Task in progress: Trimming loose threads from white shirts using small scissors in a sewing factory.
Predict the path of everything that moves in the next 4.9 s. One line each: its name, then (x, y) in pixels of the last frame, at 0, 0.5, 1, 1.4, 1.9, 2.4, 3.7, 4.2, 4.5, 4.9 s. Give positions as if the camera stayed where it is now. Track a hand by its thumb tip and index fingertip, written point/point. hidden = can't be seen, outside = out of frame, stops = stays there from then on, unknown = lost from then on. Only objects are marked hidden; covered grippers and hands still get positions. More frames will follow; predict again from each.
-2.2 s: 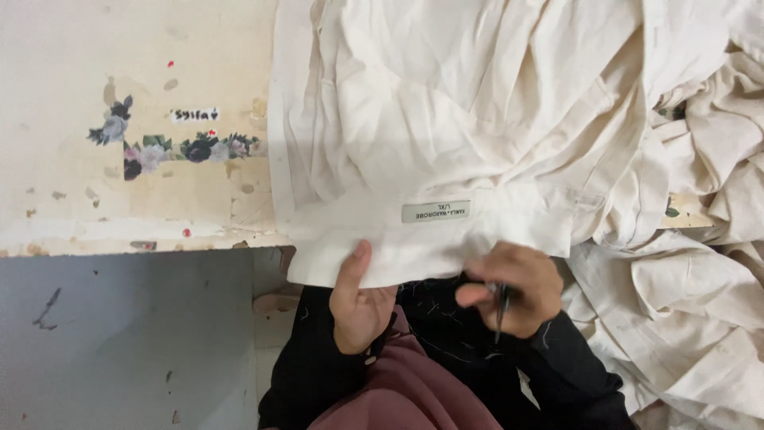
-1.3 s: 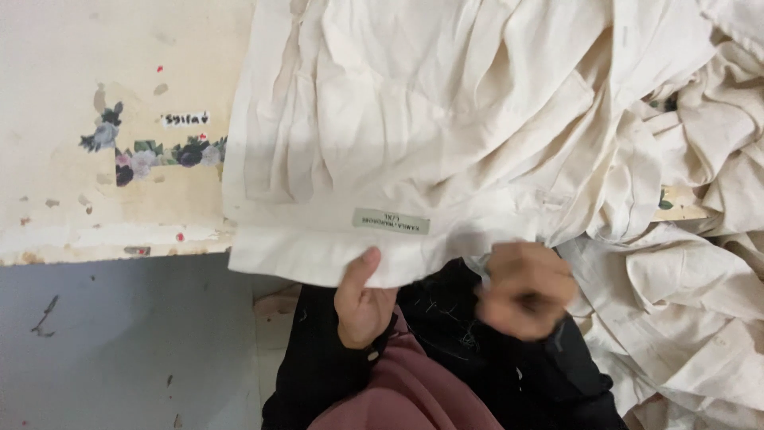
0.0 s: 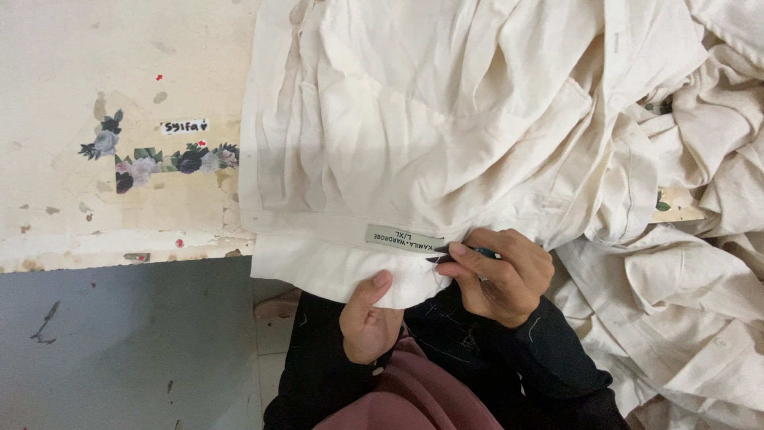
white shirt with collar label: (442, 137) (443, 138) (439, 139) (444, 140) (441, 138) (438, 136) (403, 121) (428, 133) (411, 136) (431, 131)
small black thread snips: (463, 254) (456, 276) (469, 258) (449, 293) (456, 254) (460, 247) (491, 275) (476, 284) (602, 266) (569, 269)
left hand: (387, 297)/(386, 281) (397, 303)/(395, 284) (393, 303)/(388, 287) (407, 305)/(407, 287) (398, 287)/(413, 269) (383, 292)/(375, 266) (401, 277)/(420, 276) (421, 256)/(436, 247) (394, 257)/(394, 232) (477, 264)/(471, 250)
right hand: (441, 261)/(459, 247) (425, 276)/(440, 257) (447, 288)/(470, 240) (429, 276)/(431, 268) (436, 259)/(457, 243) (445, 242)/(456, 241) (479, 255)/(477, 236) (469, 272)/(459, 265) (559, 260)/(588, 258) (533, 248)/(549, 240)

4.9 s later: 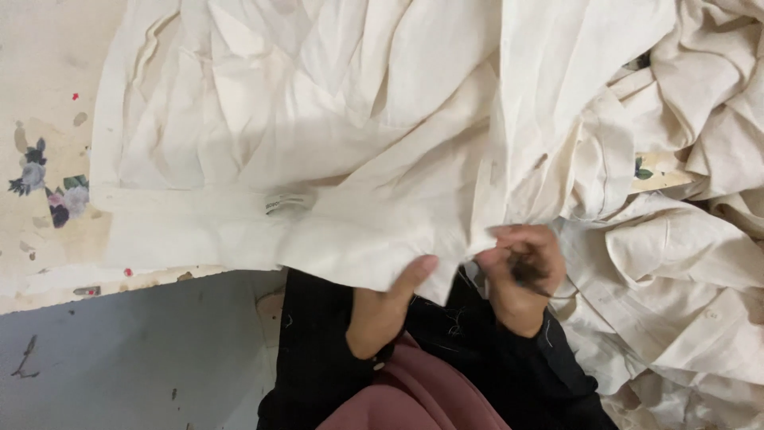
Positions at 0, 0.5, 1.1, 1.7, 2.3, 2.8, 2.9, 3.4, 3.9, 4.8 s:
white shirt with collar label: (364, 125) (367, 125) (369, 120) (367, 121) (368, 127) (371, 127) (373, 127) (375, 125) stops
small black thread snips: (525, 268) (508, 295) (533, 284) (532, 314) (477, 304) (474, 301) (468, 304) (471, 301) (476, 295) (484, 292)
left hand: (431, 266)/(427, 250) (408, 280)/(390, 249) (424, 290)/(408, 259) (408, 292)/(422, 287) (436, 316)/(426, 313) (431, 311)/(432, 321) (429, 312)/(431, 318) (435, 310)/(432, 316) (443, 311)/(433, 319) (421, 293)/(413, 282)
right hand: (486, 246)/(502, 237) (498, 235)/(480, 246) (489, 266)/(480, 263) (489, 303)/(467, 312) (448, 309)/(466, 275) (442, 307)/(465, 292) (436, 306)/(465, 299) (442, 300)/(476, 303) (457, 295)/(477, 289) (456, 280)/(460, 294)

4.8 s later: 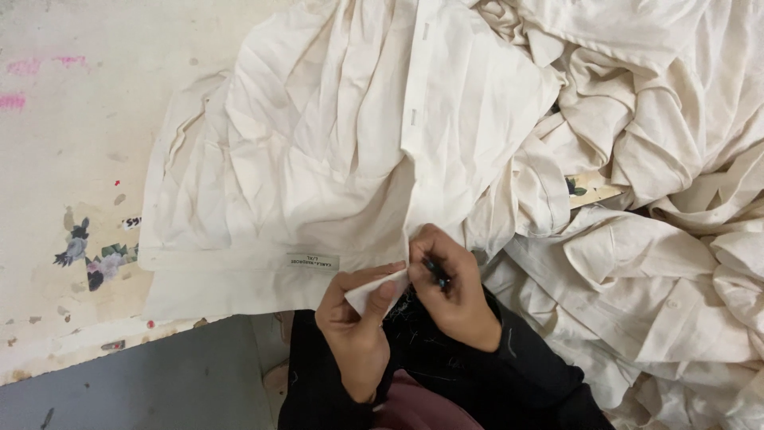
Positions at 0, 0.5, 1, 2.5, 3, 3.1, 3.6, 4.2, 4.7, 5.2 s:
white shirt with collar label: (346, 161) (345, 160) (346, 162) (313, 227) (290, 120) (287, 106) (303, 157) (316, 163) (331, 161) (327, 158)
small black thread snips: (437, 272) (453, 287) (438, 278) (674, 121) (723, 69) (729, 62) (612, 165) (510, 185) (512, 169) (602, 188)
left hand: (392, 282)/(386, 277) (372, 278)/(367, 279) (385, 285)/(379, 289) outside unknown
right hand: (415, 266)/(419, 277) (404, 279)/(409, 267) (416, 265)/(415, 274) (619, 159)/(621, 138) unknown

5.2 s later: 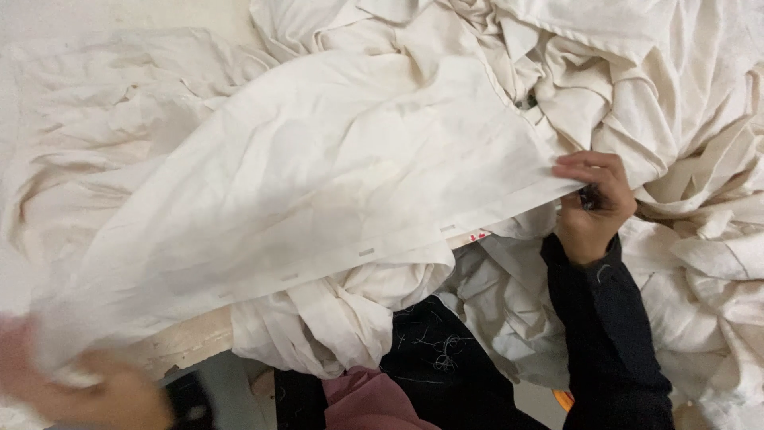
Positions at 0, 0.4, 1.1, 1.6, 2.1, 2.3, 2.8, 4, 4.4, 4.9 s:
white shirt with collar label: (292, 197) (243, 212) (253, 221) (256, 226) (259, 227) (253, 225) (263, 211) (257, 214) (258, 211) (301, 197)
small black thread snips: (589, 198) (519, 254) (504, 285) (509, 296) (489, 276) (570, 284) (589, 283) (552, 281) (517, 289) (675, 285)
left hand: (110, 342)/(70, 313) (485, 290)/(473, 250) (461, 291)/(456, 302) (452, 281)/(454, 282) (467, 288)/(472, 288) (477, 300)/(472, 294) (468, 295)/(466, 321) (466, 311)/(462, 334) (469, 312)/(465, 333) (389, 243)/(404, 222)
right hand: (572, 179)/(558, 171) (481, 247)/(484, 242) (494, 299)/(498, 274) (497, 300)/(507, 282) (485, 271)/(496, 271) (561, 294)/(558, 248) (537, 266)/(538, 261) (541, 289)/(555, 274) (508, 263)/(510, 274) (639, 250)/(665, 253)

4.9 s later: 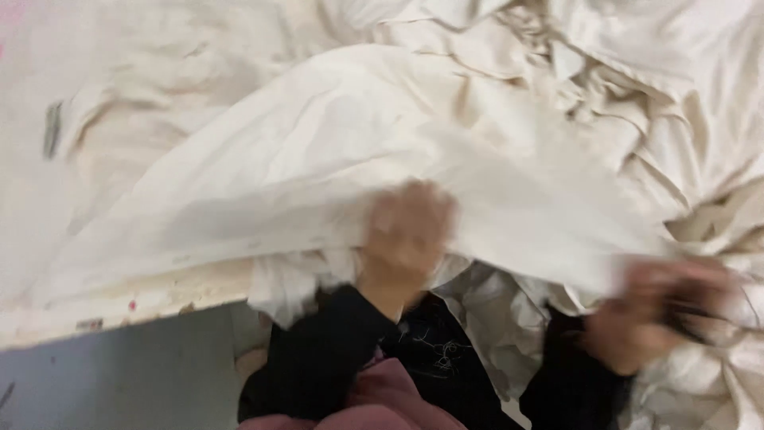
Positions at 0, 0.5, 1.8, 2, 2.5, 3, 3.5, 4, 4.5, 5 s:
white shirt with collar label: (346, 167) (346, 202) (377, 78) (378, 149) (353, 145) (334, 176) (347, 181) (351, 175) (353, 184) (362, 184)
small black thread snips: (686, 311) (689, 218) hidden hidden (361, 303) (429, 271) (448, 259) (444, 261) (460, 296) (451, 317)
left hand: (419, 224)/(439, 204) (245, 323)/(240, 270) outside (119, 160)/(110, 154) (282, 141)/(280, 164) (286, 247)/(285, 234) (368, 280)/(363, 276) (359, 292)/(355, 299) (336, 286)/(346, 293) (402, 291)/(398, 278)
right hand: (656, 271)/(680, 280) (665, 193)/(670, 179) (762, 65)/(742, 81) (668, 89)/(668, 74) (367, 284)/(344, 286) (425, 266)/(380, 241) (427, 245)/(412, 229) (418, 250)/(409, 225) (434, 274)/(424, 275) (423, 289)/(415, 294)

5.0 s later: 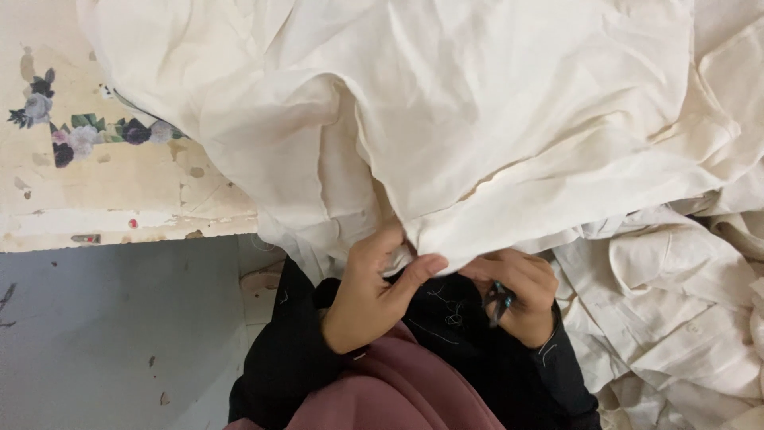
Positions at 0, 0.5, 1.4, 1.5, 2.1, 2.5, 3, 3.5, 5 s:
white shirt with collar label: (418, 125) (418, 125) (413, 131) (413, 132) (411, 130) (413, 126) (411, 122) (415, 112) (460, 135)
small black thread snips: (499, 301) (502, 303) (450, 298) (435, 298) (507, 282) (500, 286) (453, 282) (516, 274) outside
left hand: (454, 268)/(450, 251) (427, 240)/(423, 252) (383, 292)/(386, 300) (386, 300)/(387, 306) (413, 263)/(384, 205) (408, 247)/(409, 243) (414, 283)/(408, 292) (432, 217)/(419, 219) (111, 100)/(140, 117)
right hand: (470, 263)/(458, 267) (467, 256)/(460, 257) (432, 310)/(456, 274) (414, 307)/(430, 285) (460, 293)/(506, 241) (465, 262)/(457, 274) (435, 287)/(460, 260) (464, 275)/(528, 250) (667, 107)/(686, 112)

